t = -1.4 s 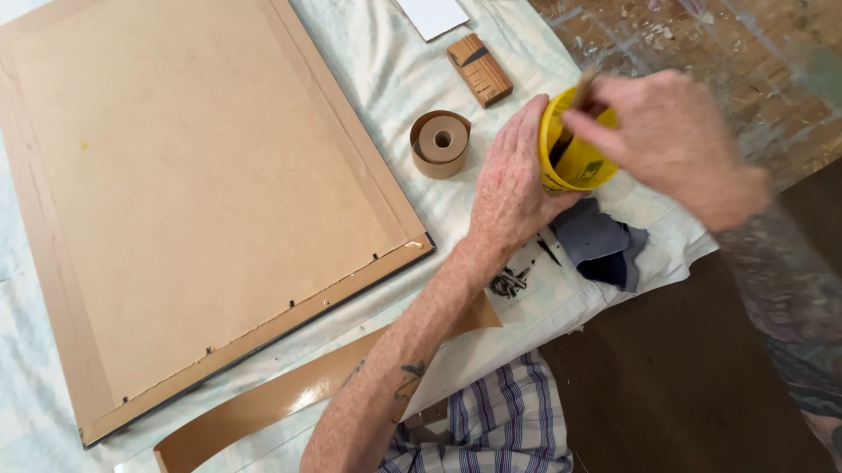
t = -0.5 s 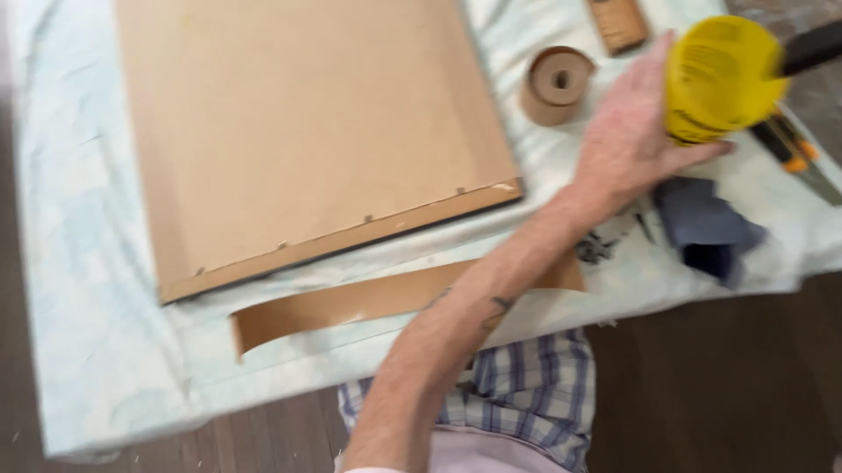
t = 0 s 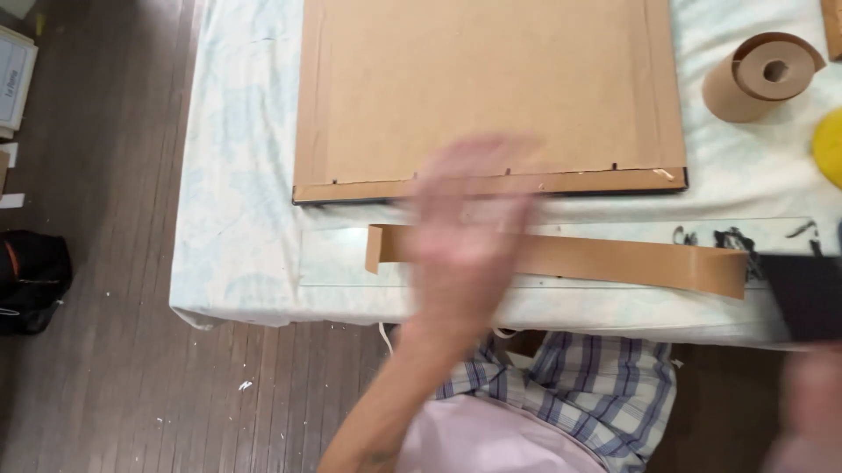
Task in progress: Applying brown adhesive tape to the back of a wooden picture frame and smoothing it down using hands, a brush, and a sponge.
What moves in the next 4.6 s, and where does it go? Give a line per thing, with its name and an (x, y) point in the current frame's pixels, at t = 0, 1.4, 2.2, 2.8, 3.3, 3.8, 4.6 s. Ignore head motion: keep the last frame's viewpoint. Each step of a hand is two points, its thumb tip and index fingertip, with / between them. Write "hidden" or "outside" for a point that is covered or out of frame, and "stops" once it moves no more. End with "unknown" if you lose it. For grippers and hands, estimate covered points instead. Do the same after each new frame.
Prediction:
black foam brush with wooden handle: hidden (479, 237) (507, 247) (658, 250) (811, 250) (606, 265) (691, 256)
strip of brown paper tape: (559, 256) (495, 254) (520, 252) (524, 253) (535, 255) (518, 252) (540, 254)
left hand: (554, 190)/(562, 168) (389, 254)/(385, 249) (391, 255)/(387, 249) (398, 261)/(388, 249) stops

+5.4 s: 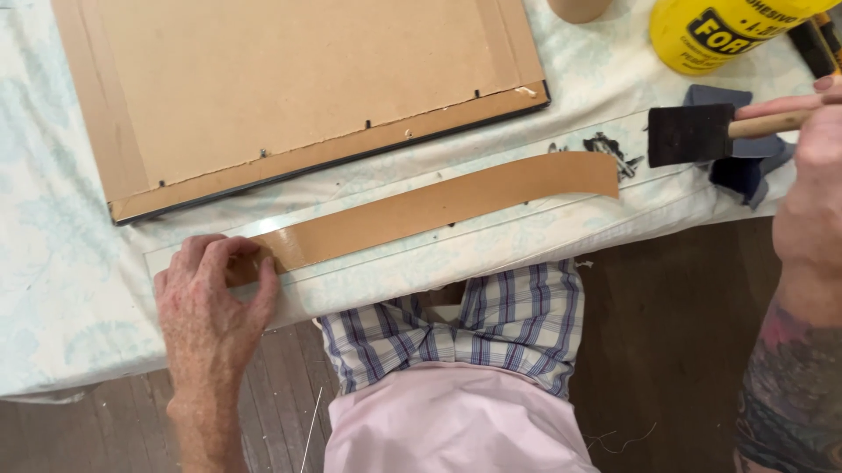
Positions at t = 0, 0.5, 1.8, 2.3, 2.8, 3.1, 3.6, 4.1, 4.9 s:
black foam brush with wooden handle: (737, 129) (622, 140) (261, 242) (160, 276) (67, 270) (262, 218) (135, 263) (63, 247) (63, 276)
strip of brown paper tape: (428, 208) (423, 208) (371, 232) (376, 225) (381, 223) (404, 217) (372, 225) (388, 216) (362, 226)
left hand: (270, 264)/(256, 256) (271, 262)/(256, 252) (479, 266)/(414, 246) (482, 264)/(434, 234) (475, 265)/(423, 235) (468, 268)/(394, 231) (468, 267)/(403, 234) (463, 268)/(410, 235) (460, 263)/(428, 269)
right hand: (816, 107)/(755, 116) (625, 136)/(630, 121) (249, 257)/(251, 231) (141, 295)/(133, 267) (35, 288)/(26, 274) (250, 236)/(237, 215) (112, 285)/(105, 266) (36, 262)/(11, 230) (34, 300)/(22, 280)

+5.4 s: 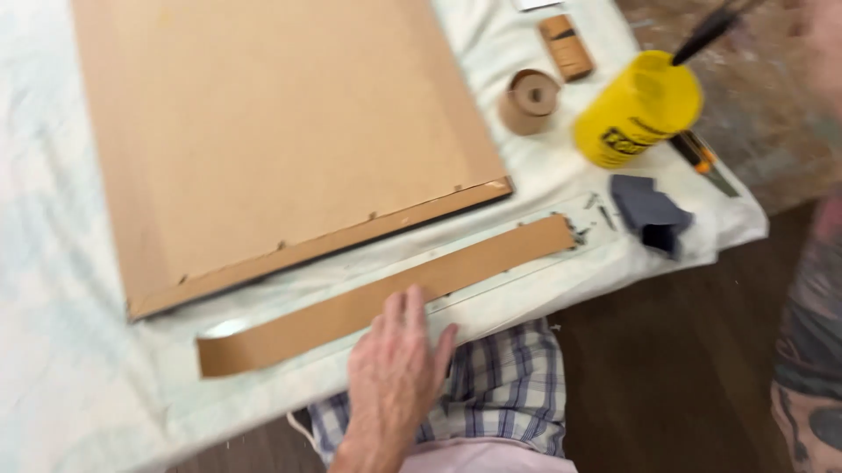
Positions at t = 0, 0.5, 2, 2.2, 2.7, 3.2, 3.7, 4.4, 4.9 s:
black foam brush with wooden handle: (437, 205) (662, 81) hidden hidden hidden hidden hidden hidden hidden
strip of brown paper tape: (395, 293) (410, 293) (434, 279) (420, 281) (359, 243) stops
left hand: (458, 326)/(418, 294) (457, 325)/(421, 296) (213, 367)/(220, 320) (176, 368)/(155, 307) (143, 318)/(128, 272) (150, 314)/(135, 272) stops

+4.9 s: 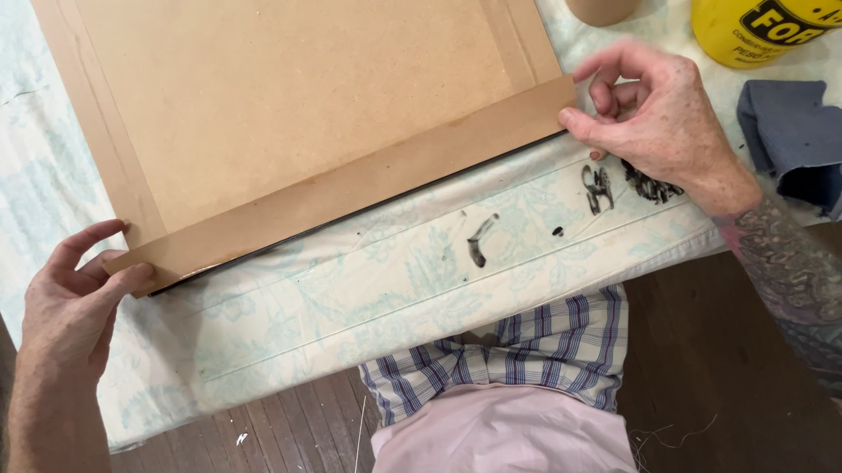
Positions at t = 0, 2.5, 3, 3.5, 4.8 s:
strip of brown paper tape: (355, 184) (322, 188) (318, 185) (352, 171) (362, 178)
left hand: (147, 273)/(126, 225) (148, 269)/(100, 230) (170, 278)/(135, 275) (193, 276)/(182, 273) (252, 271)/(226, 252)

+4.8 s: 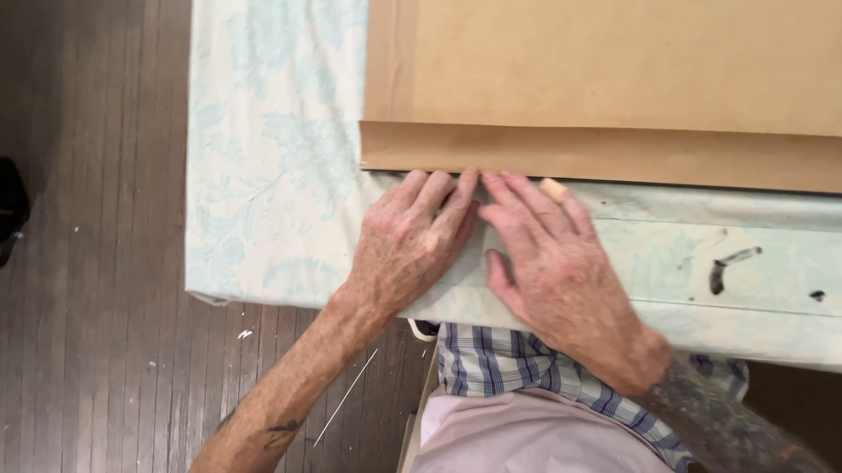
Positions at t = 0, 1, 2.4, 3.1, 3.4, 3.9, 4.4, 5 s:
strip of brown paper tape: (645, 156) (634, 154) (613, 159) stops
left hand: (468, 197)/(469, 167) (553, 207)/(559, 167) (758, 324)/(785, 284) (617, 382)/(609, 312) (623, 383)/(616, 345) (697, 457)/(690, 400) outside (763, 429)/(773, 391)
right hand: (490, 251)/(482, 203) (592, 257)/(606, 211) outside outside outside/(819, 312) outside outside outside

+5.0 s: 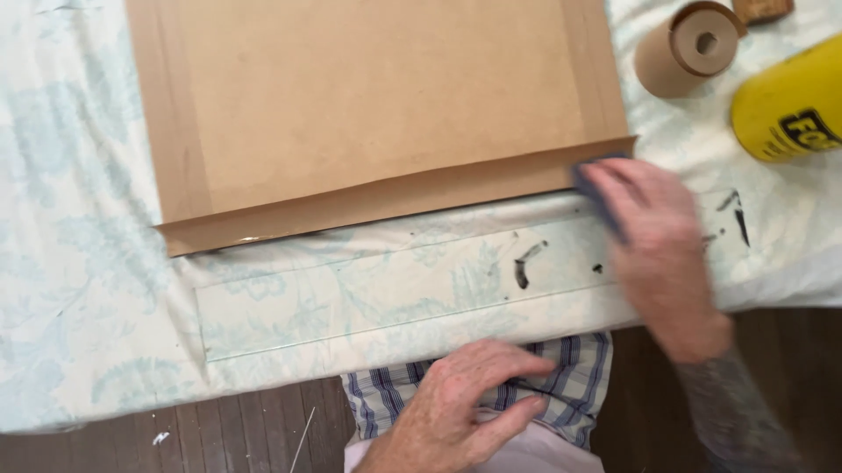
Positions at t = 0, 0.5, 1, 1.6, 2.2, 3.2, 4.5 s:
blue-grey cloth: (605, 197) (430, 216) (293, 237) (226, 253) (267, 387) outside (281, 451)
left hand: (546, 402)/(552, 365) (434, 459)/(452, 414) (341, 457)/(379, 410) outside/(348, 423) (225, 423)/(206, 418) outside outside
right hand: (603, 213)/(585, 166) (447, 247)/(380, 206) (289, 251)/(246, 228) (224, 259)/(169, 240) (255, 363)/(244, 340) outside/(210, 355) (313, 444)/(304, 397)

